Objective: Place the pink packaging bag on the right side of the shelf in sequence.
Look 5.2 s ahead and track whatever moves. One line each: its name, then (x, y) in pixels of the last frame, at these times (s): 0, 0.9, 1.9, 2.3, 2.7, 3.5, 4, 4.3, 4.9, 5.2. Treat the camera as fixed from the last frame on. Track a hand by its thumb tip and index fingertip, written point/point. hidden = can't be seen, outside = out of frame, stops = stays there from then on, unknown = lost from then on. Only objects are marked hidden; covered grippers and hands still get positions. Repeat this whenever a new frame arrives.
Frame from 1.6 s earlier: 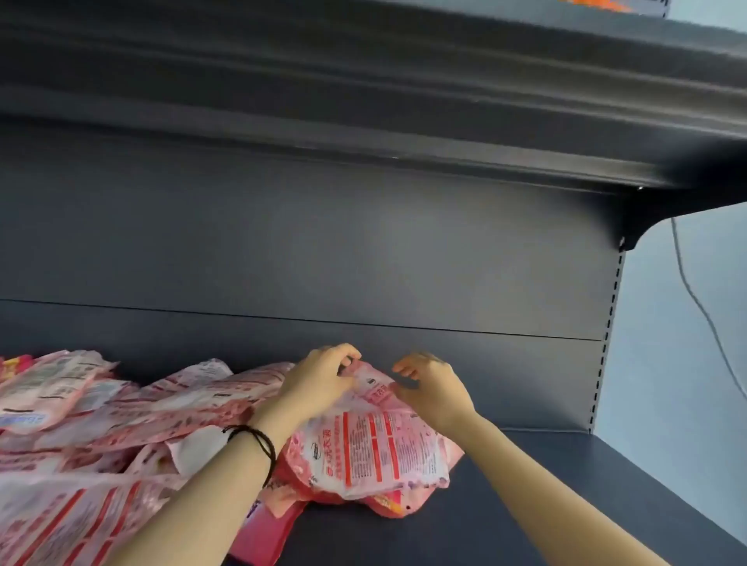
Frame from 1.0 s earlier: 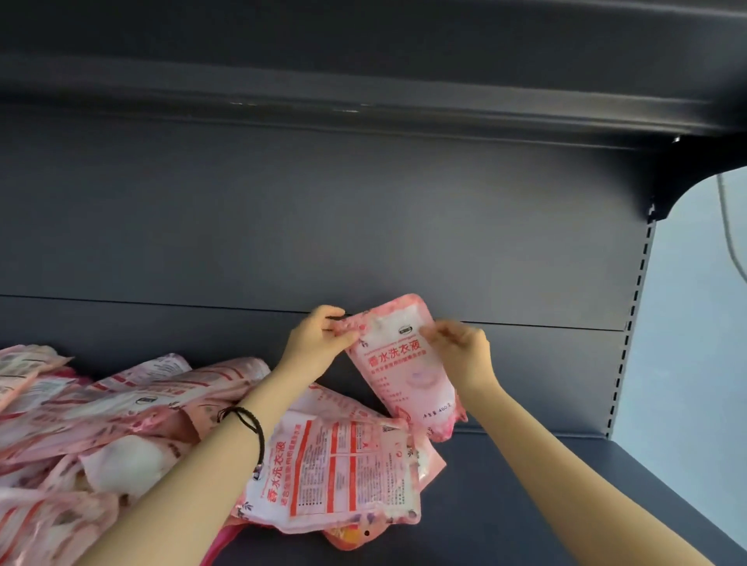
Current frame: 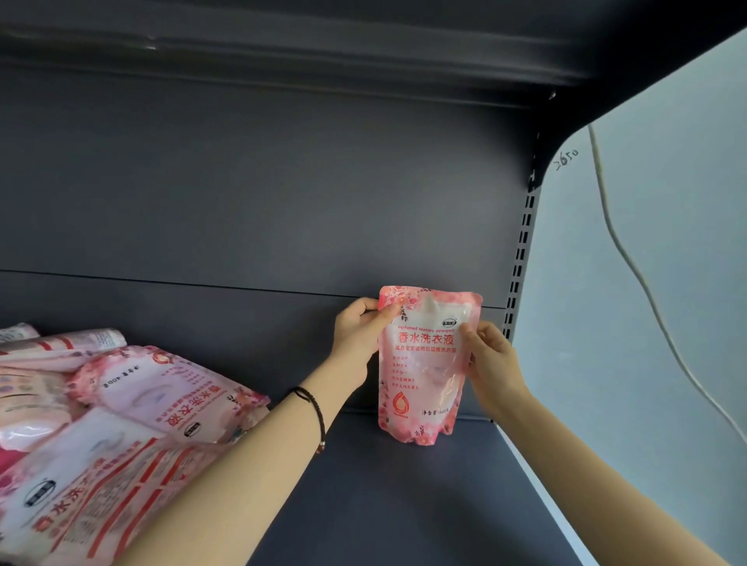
light pink floral detergent pouch: (111, 490) (111, 490) outside (20, 441) (172, 422) (357, 394) (426, 397) (426, 397) (440, 382) (440, 382)
left hand: (400, 305)/(395, 309) (227, 356)/(218, 353) (20, 418)/(25, 423) (47, 360)/(55, 318) (193, 374)/(204, 369) (321, 350)/(325, 358) (389, 365)/(384, 359) (403, 442)/(385, 358) (326, 391)/(321, 402) (171, 408)/(180, 397)
right hand: (463, 325)/(455, 333) (330, 346)/(325, 342) outside/(18, 494) (152, 330)/(142, 348) (263, 315)/(253, 330) (412, 365)/(404, 367) (473, 375)/(472, 363) (446, 456)/(458, 367) (419, 378)/(407, 369) (271, 404)/(267, 395)

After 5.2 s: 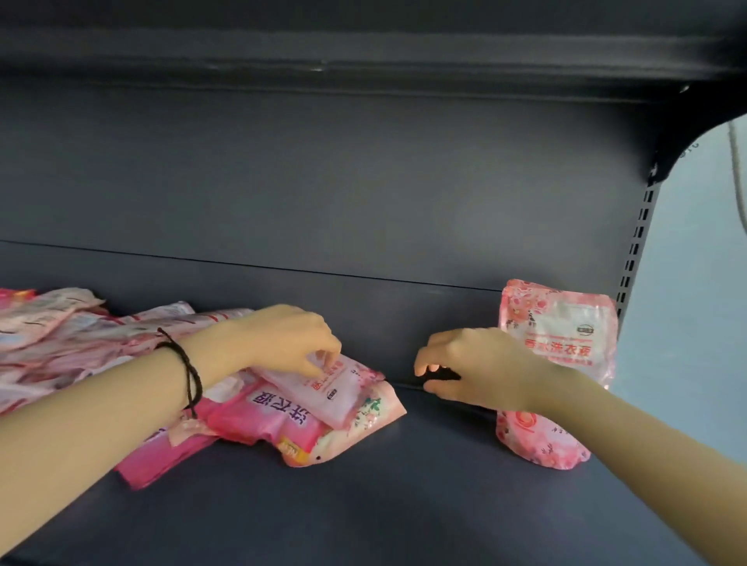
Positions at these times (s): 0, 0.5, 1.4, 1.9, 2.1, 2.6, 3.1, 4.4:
light pink floral detergent pouch: (324, 385) (304, 378) (320, 293) (399, 293) (466, 335) (576, 404) (595, 412) (562, 417)
hot pink detergent pouch: (271, 414) (271, 414) (271, 414) (271, 414) (271, 414) (271, 414) (271, 414) (285, 394)
left hand: (327, 374)/(329, 367) (288, 347)/(296, 339) (307, 263)/(316, 270) (364, 264)/(375, 269) (423, 300)/(436, 302) (530, 362)/(542, 360) (512, 377)/(517, 381) (249, 415)/(259, 400)
right hand: (419, 374)/(410, 368) (359, 364)/(375, 370) (384, 287)/(401, 286) (429, 283)/(422, 285) (503, 312)/(491, 312) (618, 377)/(600, 384) (673, 334)/(674, 311) (264, 433)/(274, 428)

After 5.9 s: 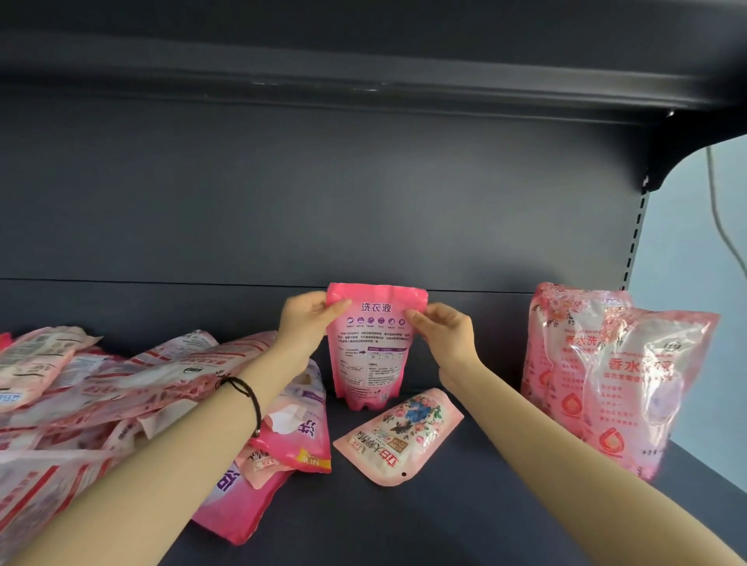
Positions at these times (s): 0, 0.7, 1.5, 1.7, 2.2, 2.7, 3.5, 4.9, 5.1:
hot pink detergent pouch: (373, 345) (589, 378) (730, 434) (716, 404) stops
small peach detergent pouch: (399, 435) (399, 435) (399, 435) (399, 435) (398, 444) (397, 428) (402, 378) (732, 485) (743, 489)
left hand: (352, 301)/(350, 301) (548, 282)/(545, 285) (663, 349)/(646, 347) (544, 377)/(531, 379) (373, 444)/(376, 427) (372, 421)/(374, 414) (383, 345)/(384, 346) (741, 456)/(720, 429) (737, 489)/(744, 453)
right hand: (405, 312)/(406, 318) (651, 289)/(677, 316) outside (701, 357)/(679, 354) (439, 449)/(427, 432) (376, 452)/(404, 470) (437, 355)/(433, 361) outside outside

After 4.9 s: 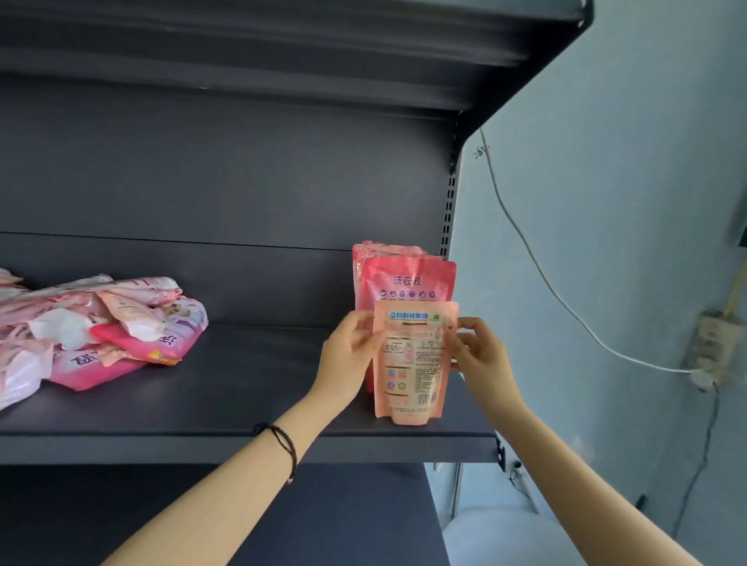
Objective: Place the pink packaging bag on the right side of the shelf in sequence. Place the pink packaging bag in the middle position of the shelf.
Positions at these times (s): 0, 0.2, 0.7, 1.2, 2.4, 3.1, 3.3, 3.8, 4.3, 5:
light pink floral detergent pouch: (128, 289) (128, 289) (128, 289) (128, 289) (76, 299) (148, 268) (158, 249) (256, 280) (277, 294) (277, 284)
left hand: (387, 332)/(383, 318) (384, 352)/(374, 325) (396, 396)/(388, 338) (309, 369)/(303, 366) (27, 296)/(42, 275) (79, 237)/(76, 241) (92, 206)/(94, 206) (212, 224)/(219, 235) (256, 286)/(253, 272) (238, 299)/(240, 293)
right hand: (446, 332)/(445, 330) (436, 368)/(458, 327) (412, 395)/(416, 344) (395, 373)/(394, 356) (62, 289)/(67, 282) (142, 234)/(142, 243) (160, 213)/(148, 212) (268, 245)/(261, 243) (279, 300)/(302, 278) (280, 292)/(291, 269)

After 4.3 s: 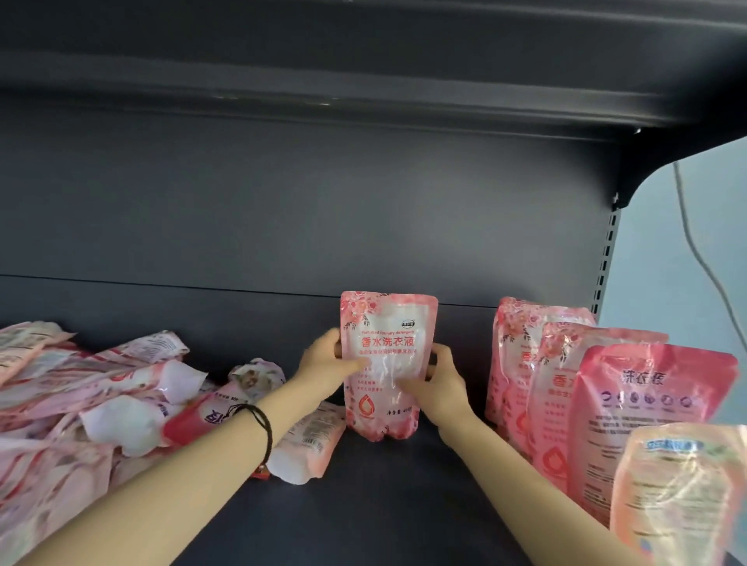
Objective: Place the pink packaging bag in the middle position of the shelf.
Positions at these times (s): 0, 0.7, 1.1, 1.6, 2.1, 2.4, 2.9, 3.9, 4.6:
light pink floral detergent pouch: (386, 365) (397, 358) (378, 331) stops
small peach detergent pouch: (307, 442) (307, 442) (300, 436) (308, 444) (288, 408) (315, 383) (396, 398) (317, 411) (317, 411)
hot pink detergent pouch: (222, 406) (222, 406) (222, 406) (222, 406) (222, 406) (222, 406) (222, 406) (229, 423) (266, 371)
left hand: (369, 359)/(362, 339) (347, 377)/(347, 367) (287, 413)/(281, 401) (307, 408)/(279, 402) (279, 382)/(277, 377) (296, 367)/(294, 364) (373, 383)/(374, 378) (182, 425)/(189, 403) (222, 362)/(236, 337)
right hand: (399, 379)/(422, 345) (403, 368)/(415, 337) (334, 425)/(333, 420) (307, 455)/(323, 433) (323, 398)/(336, 401) (352, 376)/(339, 378) (429, 374)/(420, 377) (206, 446)/(213, 425) (228, 304)/(236, 314)

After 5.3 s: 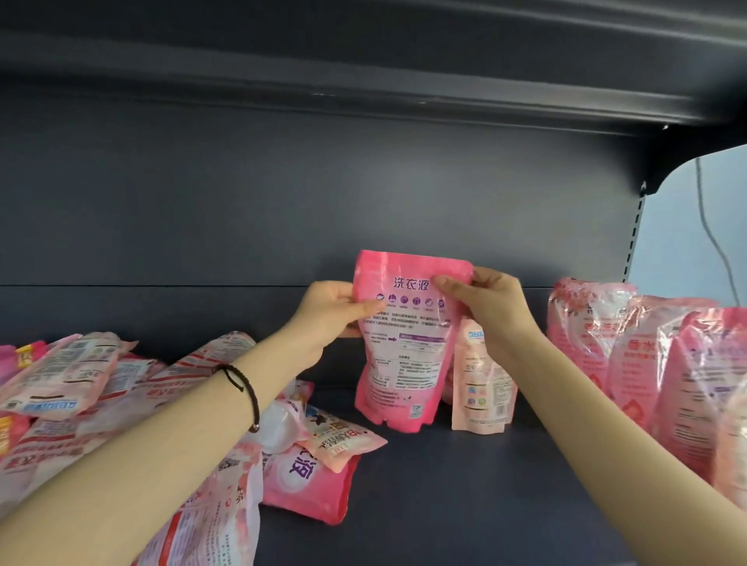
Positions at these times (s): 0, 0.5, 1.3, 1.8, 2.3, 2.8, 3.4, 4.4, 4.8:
hot pink detergent pouch: (409, 338) (511, 377) (502, 374) (511, 370) stops
light pink floral detergent pouch: (210, 359) (210, 359) (210, 359) (210, 359) (190, 383) (182, 370) (232, 310) (323, 265) (454, 353)
left hand: (384, 307)/(382, 299) (496, 351)/(488, 345) (458, 329)/(438, 332) (241, 372)/(224, 366) (171, 363)/(176, 353) (137, 322)/(157, 336) (185, 295)/(183, 289) (284, 273)/(261, 237) (442, 366)/(423, 342)
right hand: (434, 283)/(436, 279) (539, 318)/(536, 316) (548, 297)/(536, 283) (379, 343)/(364, 332) (219, 361)/(218, 350) (161, 337)/(171, 346) (236, 251)/(238, 254) (367, 235)/(349, 241) (524, 322)/(509, 339)

